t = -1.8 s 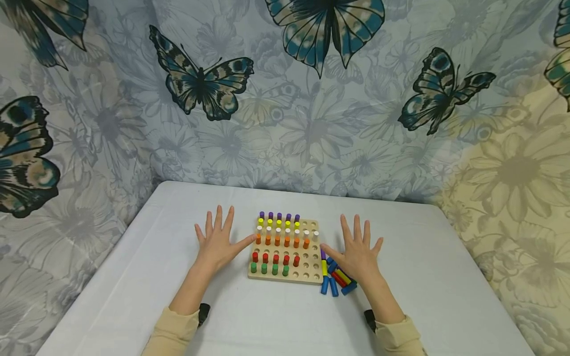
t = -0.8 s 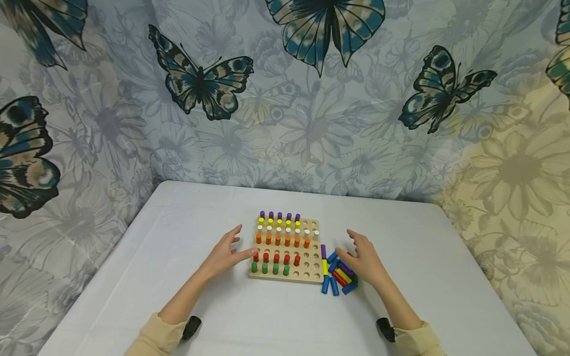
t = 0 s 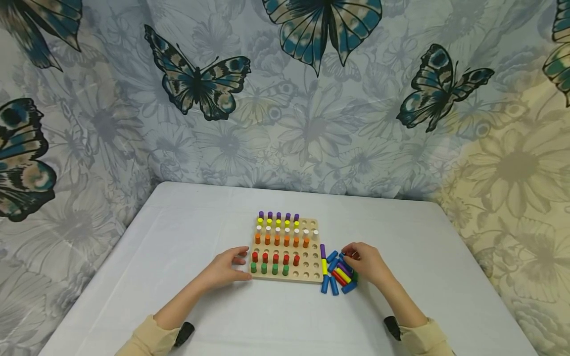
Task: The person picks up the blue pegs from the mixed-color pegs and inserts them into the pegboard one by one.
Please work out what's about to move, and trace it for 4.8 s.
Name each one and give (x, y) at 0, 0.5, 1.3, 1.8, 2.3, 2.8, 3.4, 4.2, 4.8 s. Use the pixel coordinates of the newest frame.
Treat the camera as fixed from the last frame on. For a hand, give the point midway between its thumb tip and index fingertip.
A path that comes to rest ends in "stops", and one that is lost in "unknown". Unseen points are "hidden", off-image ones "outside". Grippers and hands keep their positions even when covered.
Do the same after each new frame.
blue peg: hidden (342, 257) (342, 254) (342, 251) (334, 248) (318, 244) (293, 242) (270, 245) (259, 246)
right hand: (351, 257) (351, 256) (350, 255) (349, 254) (341, 251) (324, 248) (299, 244) (275, 246) (264, 246)

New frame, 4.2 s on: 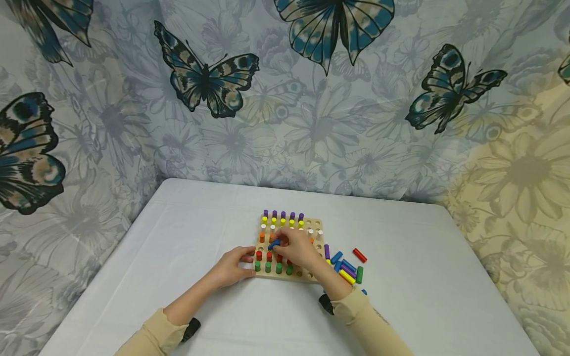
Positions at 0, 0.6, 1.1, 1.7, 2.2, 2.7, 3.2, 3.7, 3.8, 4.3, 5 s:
blue peg: (274, 244) (264, 245) stops
right hand: (280, 245) (269, 245) (266, 246) (270, 246) (283, 246) (298, 248) (318, 252) (337, 256) (341, 256) (351, 260) (355, 264)

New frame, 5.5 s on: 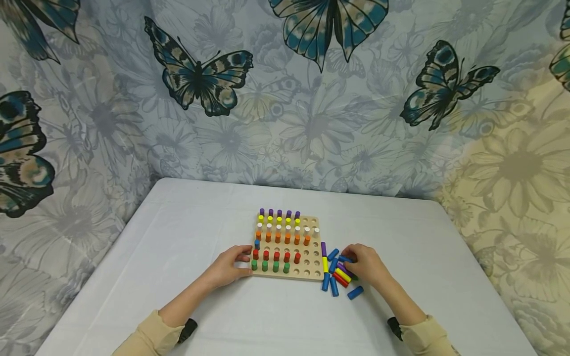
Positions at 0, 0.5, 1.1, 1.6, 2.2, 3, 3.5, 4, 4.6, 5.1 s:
blue peg: (345, 259) (344, 258) (331, 252) (318, 247) (307, 244) (287, 241) (274, 241) (270, 242) stops
right hand: (350, 261) (349, 260) (338, 254) (324, 251) (313, 247) (294, 244) (281, 244) (275, 245) stops

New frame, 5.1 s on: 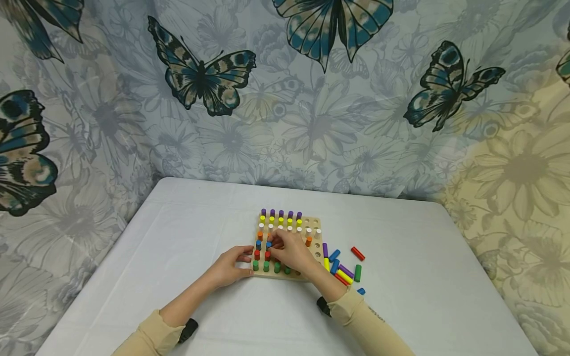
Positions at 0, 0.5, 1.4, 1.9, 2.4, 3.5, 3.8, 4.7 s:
right hand: (276, 247) (279, 246) (312, 249) (328, 253) (342, 256) stops

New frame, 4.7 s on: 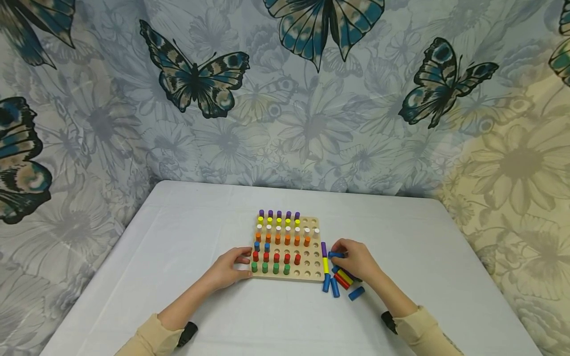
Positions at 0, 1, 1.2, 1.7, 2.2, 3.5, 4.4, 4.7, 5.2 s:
blue peg: (337, 255) (328, 248) (325, 248) (311, 247) (297, 243) (279, 245) stops
right hand: (340, 256) (333, 251) (328, 252) (316, 250) (302, 246) (283, 247) (283, 248) (285, 247) (291, 247)

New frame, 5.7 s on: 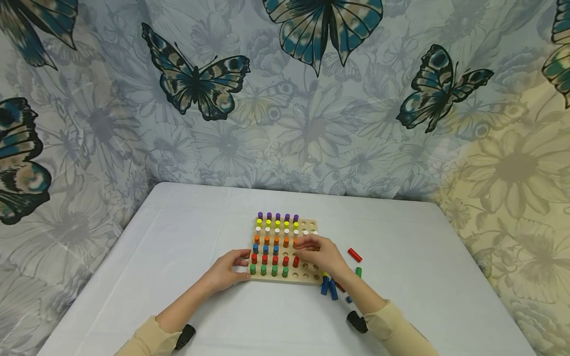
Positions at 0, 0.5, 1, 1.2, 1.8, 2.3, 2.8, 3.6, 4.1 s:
right hand: (304, 250) (321, 253) (338, 259) (342, 261) (344, 266) (342, 265) (340, 267) stops

